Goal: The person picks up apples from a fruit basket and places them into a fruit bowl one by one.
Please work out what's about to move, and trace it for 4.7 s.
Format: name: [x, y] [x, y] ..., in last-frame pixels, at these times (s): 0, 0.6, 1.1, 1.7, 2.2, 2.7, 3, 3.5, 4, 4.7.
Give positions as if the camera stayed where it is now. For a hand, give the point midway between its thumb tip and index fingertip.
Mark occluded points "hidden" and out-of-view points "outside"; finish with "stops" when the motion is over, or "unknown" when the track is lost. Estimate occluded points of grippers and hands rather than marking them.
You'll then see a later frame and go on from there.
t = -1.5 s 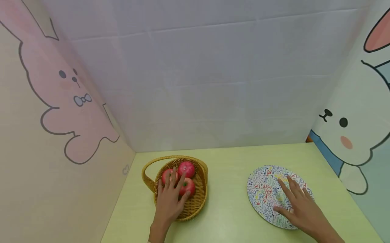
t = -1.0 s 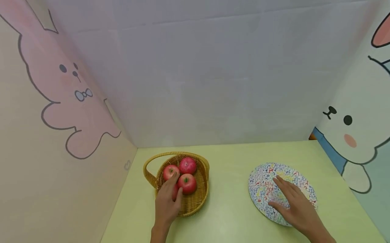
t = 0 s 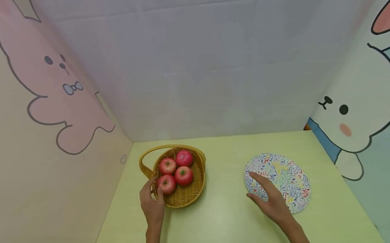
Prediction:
right hand: [247, 185] [232, 183] [217, 185] [200, 181] [190, 174] [183, 171] [182, 171] [180, 171] [181, 172] [182, 175]

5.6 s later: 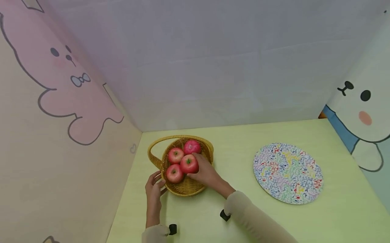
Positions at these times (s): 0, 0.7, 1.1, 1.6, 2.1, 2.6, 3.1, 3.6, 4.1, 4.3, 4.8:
red apple: [190, 164] [191, 168] [197, 171] [212, 176] [226, 175] [241, 168] [255, 159] [270, 153] [283, 152] [289, 153] [295, 155]
right hand: [188, 164] [189, 168] [196, 172] [210, 176] [225, 175] [239, 168] [254, 160] [270, 154] [283, 152] [289, 153] [296, 155]

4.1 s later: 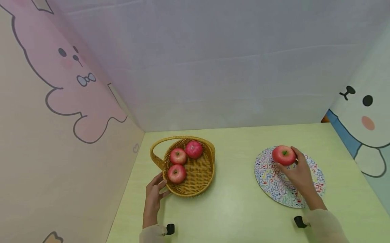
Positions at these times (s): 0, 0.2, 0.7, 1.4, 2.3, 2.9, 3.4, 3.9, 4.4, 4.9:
red apple: [284, 155] [290, 157] [296, 158] stops
right hand: [284, 155] [290, 156] [298, 158] [298, 158] [300, 154] [282, 156] [263, 160] [245, 162] [229, 163] [216, 165]

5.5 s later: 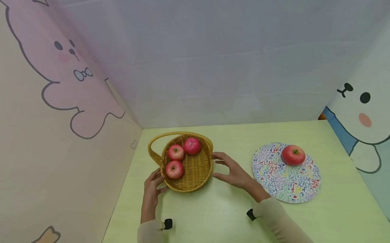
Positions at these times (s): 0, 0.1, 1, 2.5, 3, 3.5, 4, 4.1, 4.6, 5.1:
pinkish-red apple: [174, 170] [174, 170] [174, 170] [175, 170] [175, 170] [174, 171] [175, 171] [176, 170] [182, 166] [185, 163]
right hand: [211, 165] [208, 166] [184, 169] [174, 169] [172, 168] [171, 168] [171, 168] [172, 168] [179, 165] [184, 162]

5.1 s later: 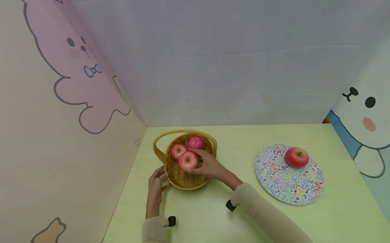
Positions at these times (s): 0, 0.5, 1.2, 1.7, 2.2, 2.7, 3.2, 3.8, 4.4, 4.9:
pinkish-red apple: [188, 161] [193, 163] [212, 159] [227, 154] [246, 154] [263, 156] [271, 158] [274, 159] stops
right hand: [188, 160] [192, 162] [211, 159] [227, 154] [247, 153] [264, 156] [272, 157] [274, 157] stops

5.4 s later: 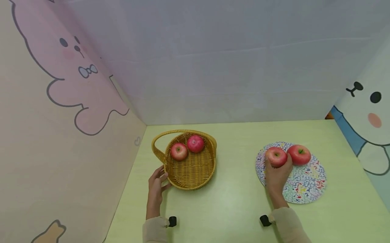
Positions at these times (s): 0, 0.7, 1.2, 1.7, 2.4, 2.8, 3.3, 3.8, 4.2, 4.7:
right hand: [277, 155] [281, 158] [281, 158] [266, 159] [242, 166] [230, 163] [216, 165] [203, 161] [198, 153] [195, 147]

